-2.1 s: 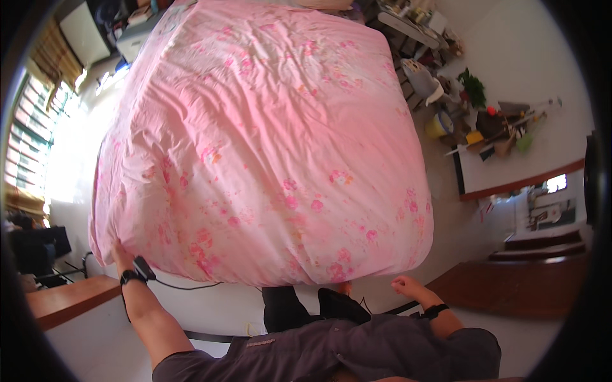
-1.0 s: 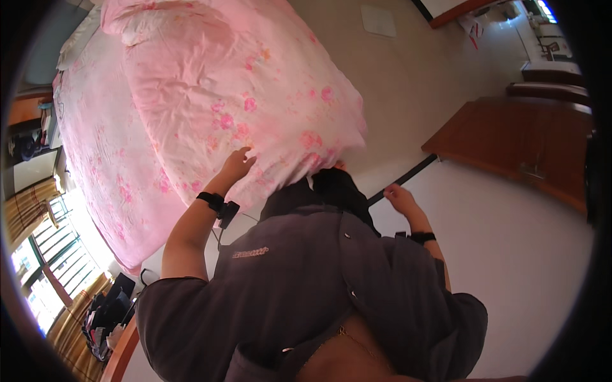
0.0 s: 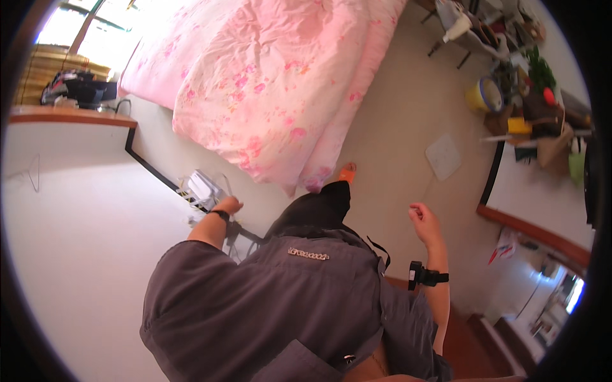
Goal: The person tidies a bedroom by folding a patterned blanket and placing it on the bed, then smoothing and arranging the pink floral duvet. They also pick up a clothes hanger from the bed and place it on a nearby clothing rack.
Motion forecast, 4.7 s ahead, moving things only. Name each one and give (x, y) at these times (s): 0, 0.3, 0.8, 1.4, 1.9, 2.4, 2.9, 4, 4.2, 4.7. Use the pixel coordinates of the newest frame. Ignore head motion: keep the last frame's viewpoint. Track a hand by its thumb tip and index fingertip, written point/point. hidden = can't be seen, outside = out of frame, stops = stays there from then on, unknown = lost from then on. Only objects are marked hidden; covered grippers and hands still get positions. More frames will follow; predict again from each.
pink floral duvet: (273, 72) (273, 72) (273, 72) (273, 72) (273, 72) (340, 20) outside (331, 1) (335, 11) (330, 41)
left hand: (245, 202)/(239, 205) (300, 174)/(296, 179) (384, 81)/(379, 83) (361, 59)/(362, 65) (357, 37)/(359, 44) (357, 39)/(360, 40) (341, 25)/(341, 27) (378, 37)/(375, 44) (374, 42)/(373, 50) (386, 109)/(389, 115)
right hand: (413, 213)/(414, 208) (449, 165)/(449, 161) (484, 101)/(481, 102) outside/(432, 0) outside outside outside outside outside (378, 11)/(390, 28)

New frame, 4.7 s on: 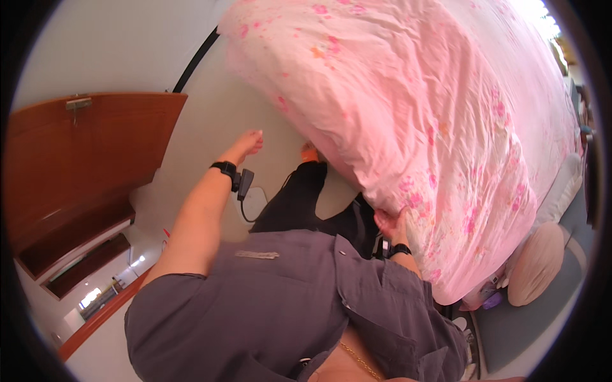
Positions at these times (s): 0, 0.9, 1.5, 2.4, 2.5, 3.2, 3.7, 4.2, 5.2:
pink floral duvet: (402, 129) (408, 103) (378, 84) (385, 85) (385, 85) (385, 85) (385, 85) (373, 86) (364, 74)
left hand: (262, 131)/(262, 135) (231, 53)/(237, 59) (242, 13)/(247, 21) (193, 8)/(194, 9) outside/(197, 1) outside outside outside outside
right hand: (409, 206)/(385, 207) (382, 174)/(369, 179) (307, 86)/(297, 88) (243, 100)/(242, 104) (239, 92)/(237, 96) (240, 49)/(243, 59) (236, 45)/(236, 54) (212, 10)/(210, 15) (238, 1)/(235, 2)

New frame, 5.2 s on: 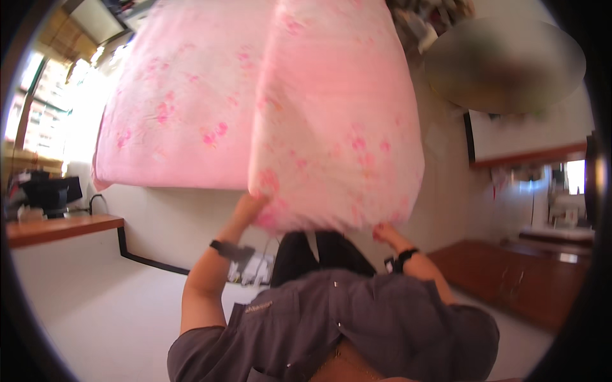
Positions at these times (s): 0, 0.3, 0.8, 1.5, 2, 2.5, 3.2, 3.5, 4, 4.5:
pink floral duvet: (335, 110) (323, 136) (330, 88) (330, 88) (330, 88) (330, 88) (330, 88) (330, 88) (325, 31) (323, 38)
left hand: (267, 199)/(260, 204) (232, 214)/(224, 210) (332, 193)/(324, 181) (386, 173)/(381, 174) (401, 166)/(395, 166) (424, 144)/(419, 147) (381, 55)/(377, 60) (361, 39)/(356, 42) (398, 35)/(398, 41) (399, 14)/(398, 19)
right hand: (371, 227)/(371, 232) (377, 240)/(378, 242) (411, 240)/(412, 239) (463, 218)/(460, 217) (482, 164)/(480, 166) (471, 101)/(469, 103) (417, 11)/(416, 14) outside outside outside

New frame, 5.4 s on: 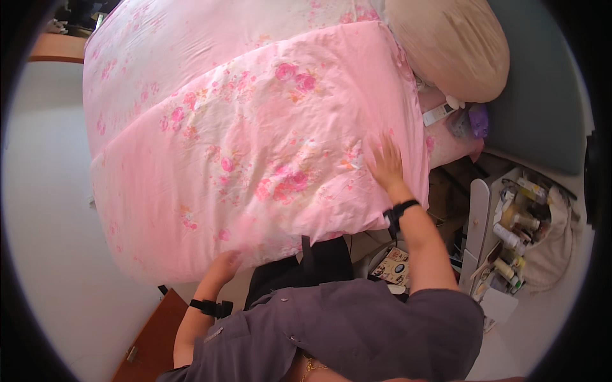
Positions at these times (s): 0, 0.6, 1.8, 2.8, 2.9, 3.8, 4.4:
gray padded chair: (384, 267) (384, 267) (384, 267) (361, 287) (361, 289) (371, 304) (371, 304)
left hand: (239, 259)/(237, 252) (209, 254)/(208, 247) (217, 253)/(219, 243) (296, 316)/(299, 307) (297, 317)/(300, 308) (308, 303)/(312, 296) (279, 320)/(284, 315)
right hand: (375, 161)/(382, 142) (345, 233)/(352, 221) (333, 293)/(339, 290) (329, 319)/(326, 315) (328, 319)/(327, 315) (323, 332)/(326, 331) (210, 325)/(208, 322)

